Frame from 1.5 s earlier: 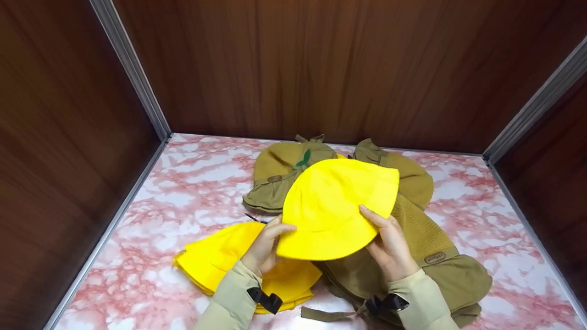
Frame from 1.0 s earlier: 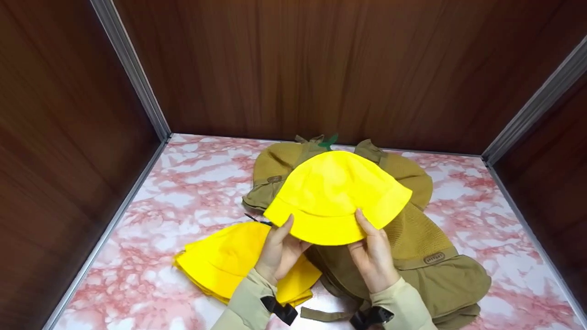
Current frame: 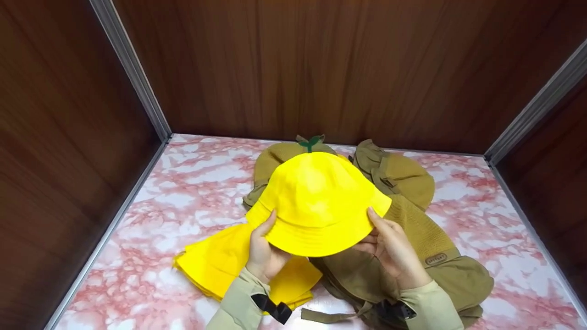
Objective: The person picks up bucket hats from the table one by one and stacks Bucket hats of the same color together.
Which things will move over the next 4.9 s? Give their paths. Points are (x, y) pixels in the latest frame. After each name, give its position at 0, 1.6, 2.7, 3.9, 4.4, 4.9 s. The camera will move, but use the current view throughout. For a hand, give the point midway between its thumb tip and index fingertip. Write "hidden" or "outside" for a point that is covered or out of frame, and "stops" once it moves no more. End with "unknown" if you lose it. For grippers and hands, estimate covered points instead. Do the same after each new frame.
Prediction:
yellow bucket hat with sprout: (317, 203) (261, 218) (245, 260) (260, 263) (283, 270) (283, 270)
left hand: (289, 205) (207, 198) (212, 238) (220, 242) (248, 225) (277, 177)

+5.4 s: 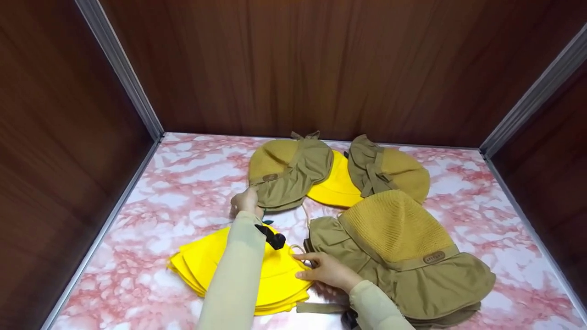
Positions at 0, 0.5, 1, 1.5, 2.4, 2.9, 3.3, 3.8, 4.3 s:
khaki bucket hat with knit crown: (289, 172) (289, 170) (287, 172) (283, 170) (289, 165) (319, 179) (329, 182) (349, 178) (356, 186)
left hand: (254, 188) (269, 181) (269, 181) (267, 173) (275, 161) (298, 171) (300, 175) (308, 181) (324, 196)
right hand: (299, 262) (299, 262) (299, 262) (299, 262) (340, 202) (375, 181) (373, 194) (389, 193) (396, 204)

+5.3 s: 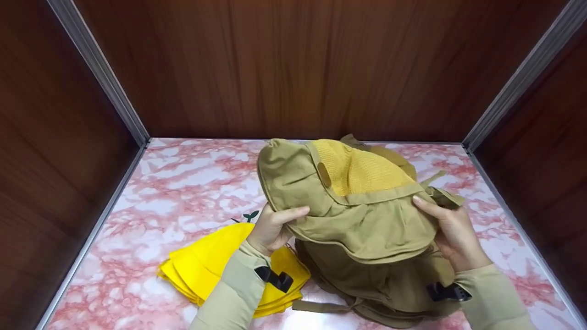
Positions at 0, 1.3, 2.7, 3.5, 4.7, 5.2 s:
khaki bucket hat with knit crown: (353, 197) (395, 245) (380, 248) stops
khaki bucket hat with knit crown and bow: (390, 155) (390, 155) (390, 155) (390, 155) (390, 155) (380, 168)
left hand: (311, 197) (327, 215) (334, 210) unknown
right hand: (422, 192) (465, 240) (445, 219) (378, 226) (414, 174) unknown

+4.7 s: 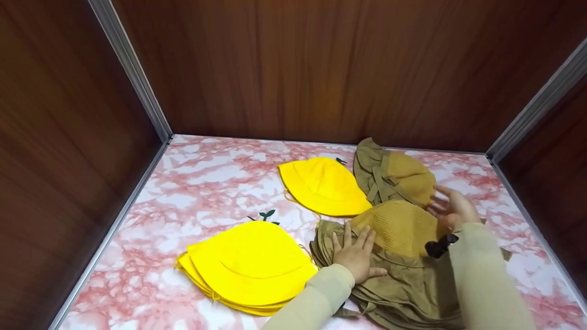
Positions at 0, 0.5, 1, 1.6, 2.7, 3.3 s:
khaki bucket hat with knit crown and bow: (393, 176) (395, 177) (397, 178) (411, 178) (407, 182) (391, 192)

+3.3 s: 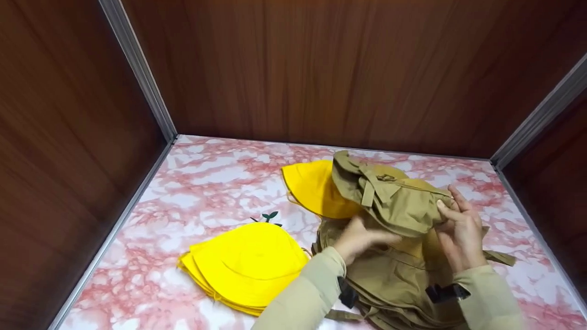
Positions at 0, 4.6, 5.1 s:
khaki bucket hat with knit crown and bow: (394, 196) (393, 223) (400, 235)
left hand: (384, 222) (341, 200) (333, 192)
right hand: (448, 190) (474, 220) (481, 224)

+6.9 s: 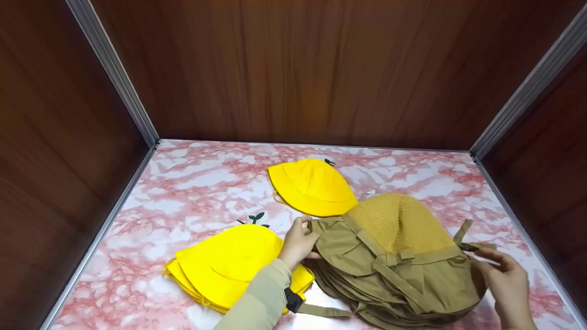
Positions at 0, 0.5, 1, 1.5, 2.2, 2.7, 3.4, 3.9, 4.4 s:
yellow bucket hat with sprout: (312, 186) (312, 186) (312, 186) (312, 186) (312, 186) (312, 186) (326, 186) (321, 184) (315, 176)
left hand: (321, 221) (360, 213) (382, 228) unknown
right hand: (476, 250) (426, 220) (384, 220) (382, 224) (380, 228) unknown

